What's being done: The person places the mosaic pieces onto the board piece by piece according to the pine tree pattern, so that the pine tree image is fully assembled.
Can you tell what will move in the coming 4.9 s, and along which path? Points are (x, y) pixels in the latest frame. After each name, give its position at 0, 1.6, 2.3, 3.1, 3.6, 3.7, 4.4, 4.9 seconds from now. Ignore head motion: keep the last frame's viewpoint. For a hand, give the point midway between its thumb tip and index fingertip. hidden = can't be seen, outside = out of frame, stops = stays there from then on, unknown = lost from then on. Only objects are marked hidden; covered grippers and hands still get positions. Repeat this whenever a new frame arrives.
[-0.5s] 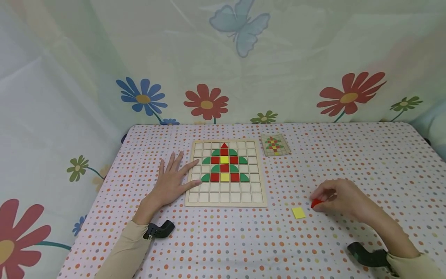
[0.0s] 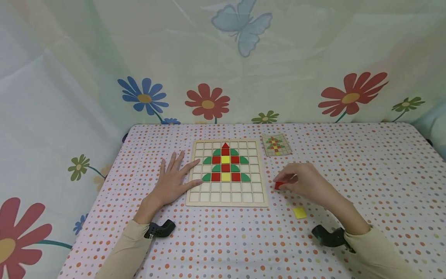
red square mosaic tile: (279, 185) (225, 187) stops
yellow square mosaic tile: (300, 212) (300, 212) (300, 212) (300, 212) (299, 213) (300, 213) (273, 196) (232, 193)
right hand: (287, 186) (233, 186) (233, 188) (293, 217) (304, 218) (304, 218) (279, 199) (240, 194)

